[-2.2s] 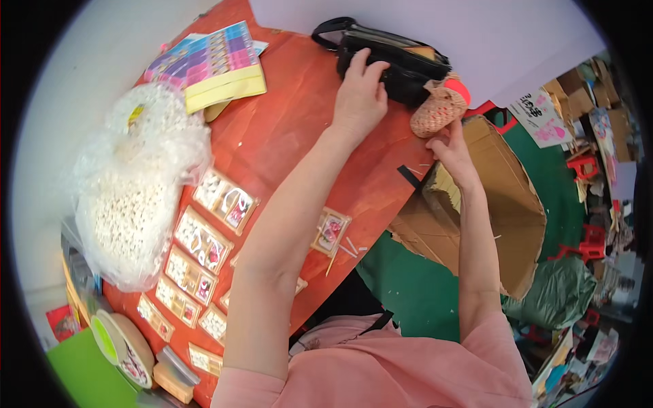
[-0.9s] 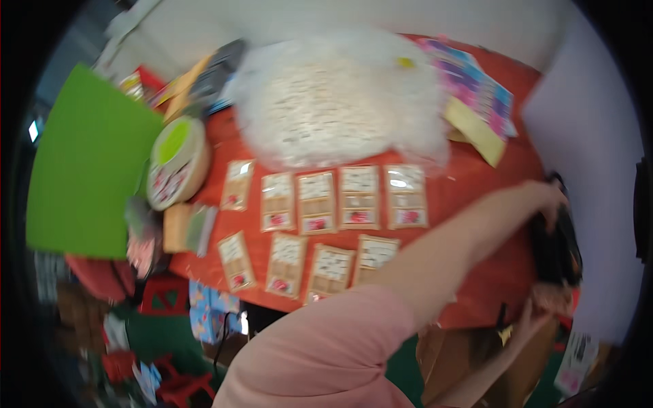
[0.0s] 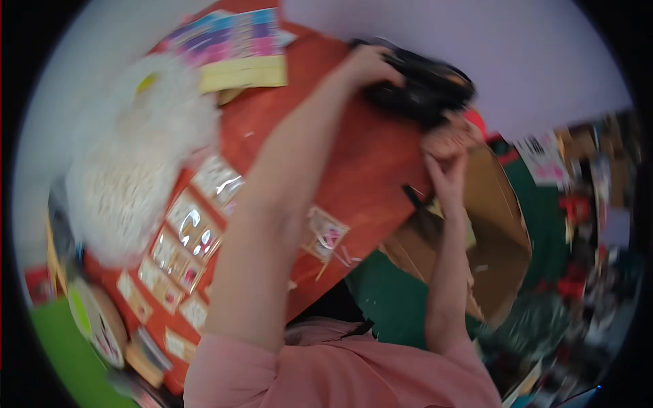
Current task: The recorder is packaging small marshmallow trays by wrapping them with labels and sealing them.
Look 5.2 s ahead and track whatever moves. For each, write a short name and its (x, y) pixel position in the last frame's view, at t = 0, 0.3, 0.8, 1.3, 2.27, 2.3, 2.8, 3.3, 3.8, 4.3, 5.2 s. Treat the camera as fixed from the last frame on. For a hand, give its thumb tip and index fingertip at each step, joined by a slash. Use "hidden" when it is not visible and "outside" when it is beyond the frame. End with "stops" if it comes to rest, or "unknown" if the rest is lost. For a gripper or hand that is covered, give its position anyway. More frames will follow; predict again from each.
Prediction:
left hand: (400, 85)/(397, 65) (414, 70)/(378, 31) (411, 70)/(384, 34) (394, 85)/(363, 50) (252, 318)/(242, 310) (254, 324)/(246, 318) (275, 343)/(270, 339) (240, 352)/(231, 350) (208, 352)/(197, 352) (230, 314)/(210, 300) (188, 292)/(167, 280)
right hand: (429, 155)/(453, 137) (436, 160)/(460, 144) (427, 158)/(455, 146) (422, 160)/(457, 143) (467, 174)/(479, 154) (464, 179)/(474, 158) (311, 230)/(307, 208) (222, 229)/(214, 210) (198, 201)/(192, 179) (236, 304)/(224, 283) (230, 231)/(224, 204)

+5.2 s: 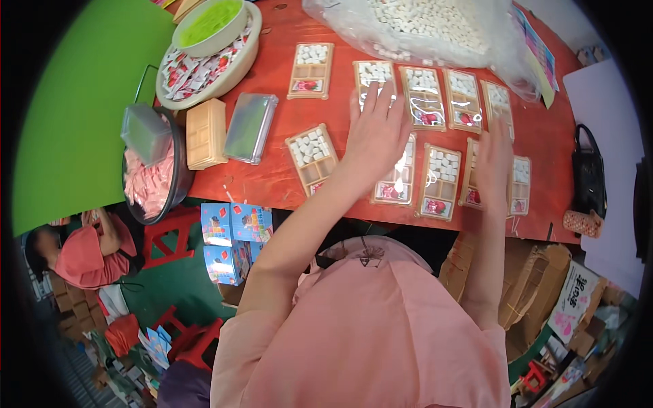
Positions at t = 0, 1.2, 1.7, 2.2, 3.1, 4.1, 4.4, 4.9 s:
pink label strip: hidden hidden hidden hidden (540, 82) (534, 69) stops
left hand: (409, 124)/(399, 96) (366, 194)/(317, 148) (349, 193)/(339, 160) (437, 149)/(445, 119) (527, 77)/(525, 75) (522, 81)/(524, 81) stops
right hand: (485, 133)/(495, 116) (329, 122)/(325, 113) (331, 139)/(325, 124) (552, 93)/(553, 87) (540, 107)/(540, 93) (532, 83)/(531, 80) (531, 81)/(533, 82) (538, 81)/(539, 78)

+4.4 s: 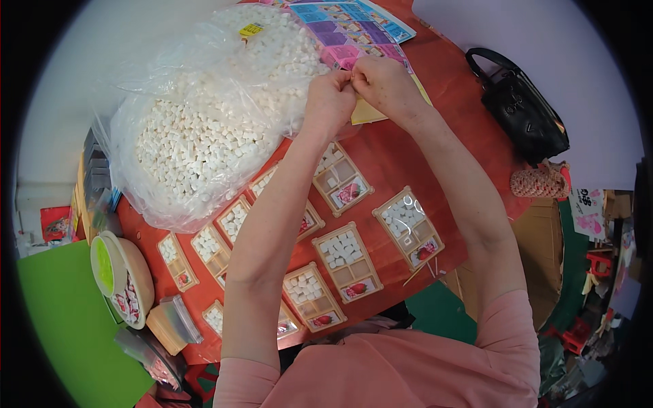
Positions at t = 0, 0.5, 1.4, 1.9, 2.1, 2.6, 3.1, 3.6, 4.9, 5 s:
label sheet with yellow backing: (359, 49) (363, 40) (369, 55) (386, 71) (408, 180) stops
pink label strip: (349, 62) (350, 55) (422, 50) (544, 136) (453, 177) (429, 260) (421, 254) (412, 233) (432, 274) (429, 278)
pink label strip: (359, 50) (363, 43) (366, 47) (381, 61) hidden hidden hidden hidden hidden hidden
purple label strip: (353, 39) (357, 33) (360, 36) (376, 51) hidden hidden hidden hidden hidden hidden
marshmallow tray: (408, 227) (408, 227) (408, 227) (408, 227) (408, 227) (408, 227) (408, 227) (408, 227) (439, 271) (436, 277)
left hand: (353, 84)/(360, 80) (356, 72)/(361, 70) (345, 72)/(345, 79) (391, 102)/(379, 92) (409, 195)/(422, 180) (400, 265)/(413, 259) (396, 269)/(376, 243) (389, 251)/(386, 252) (408, 272)/(405, 260) (406, 274)/(404, 262)
right hand: (356, 76)/(360, 74) (364, 67)/(364, 61) (450, 48)/(444, 46) (521, 177)/(536, 175) (408, 230)/(422, 225) (471, 233)/(468, 202) (454, 233)/(457, 208) (441, 203)/(434, 203) (446, 276)/(450, 251) (447, 279)/(451, 253)

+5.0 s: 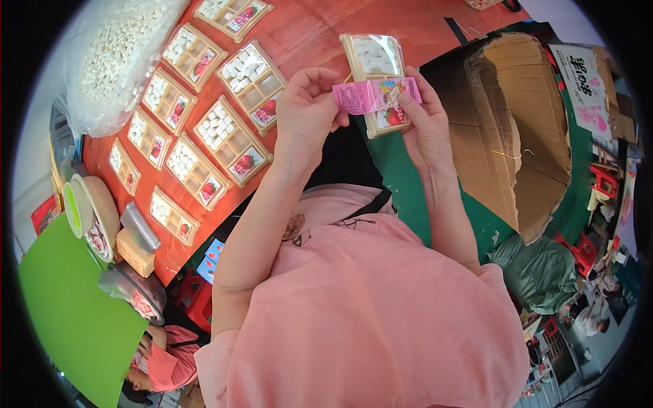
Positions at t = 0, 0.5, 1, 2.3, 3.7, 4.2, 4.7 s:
pink label strip: (377, 95) (375, 96) (367, 101) (380, 168) outside outside outside
marshmallow tray: (380, 85) (381, 83) (357, 91) (382, 213) outside outside outside
left hand: (339, 88)/(333, 75) (340, 99)/(351, 102) (342, 96)/(360, 97) (352, 197)/(360, 175) (309, 111)/(293, 79) (299, 63)/(275, 39) outside
right hand: (403, 95)/(405, 69) (405, 95)/(408, 65) (378, 103)/(380, 68) (413, 168)/(402, 155) outside outside outside

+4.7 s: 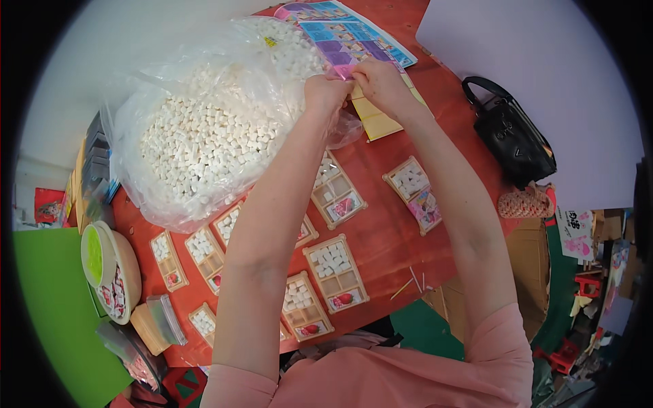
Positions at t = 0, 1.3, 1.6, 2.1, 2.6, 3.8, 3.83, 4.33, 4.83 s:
label sheet with yellow backing: (365, 57) (377, 66) (391, 100) hidden hidden hidden hidden hidden hidden
pink label strip: (348, 71) (460, 41) (515, 104) (324, 261) (261, 305) (370, 322) (371, 321) (367, 320) (377, 333)
marshmallow tray: (336, 273) (336, 273) (336, 273) (336, 273) (337, 265) (369, 286) (369, 286) (372, 289) (382, 302)
left hand: (353, 85)/(350, 87) (340, 88)/(342, 85) (367, 89)/(369, 91) (312, 244)/(323, 241) (216, 295)/(234, 298) (341, 318)/(344, 318) (341, 319)/(344, 318) (344, 314)/(345, 312) (346, 320)/(347, 315)
right hand: (357, 74)/(356, 75) (495, 40)/(496, 43) (508, 116)/(516, 107) (332, 264)/(326, 264) (333, 276)/(342, 255) (398, 276)/(403, 257) (398, 275)/(402, 257) (398, 280)/(389, 278) (395, 300)/(404, 287)

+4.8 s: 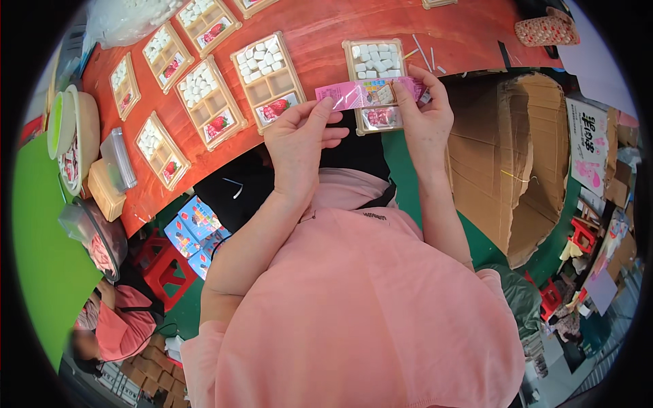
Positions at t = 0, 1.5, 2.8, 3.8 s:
pink label strip: (370, 94) (371, 114) (385, 67) outside
marshmallow tray: (377, 86) (354, 97) (376, 46) outside
left hand: (325, 98)/(327, 102) (347, 120)/(353, 110) (369, 80)/(370, 60) outside
right hand: (395, 85)/(407, 72) (417, 111)/(417, 87) (348, 72)/(413, 19) outside

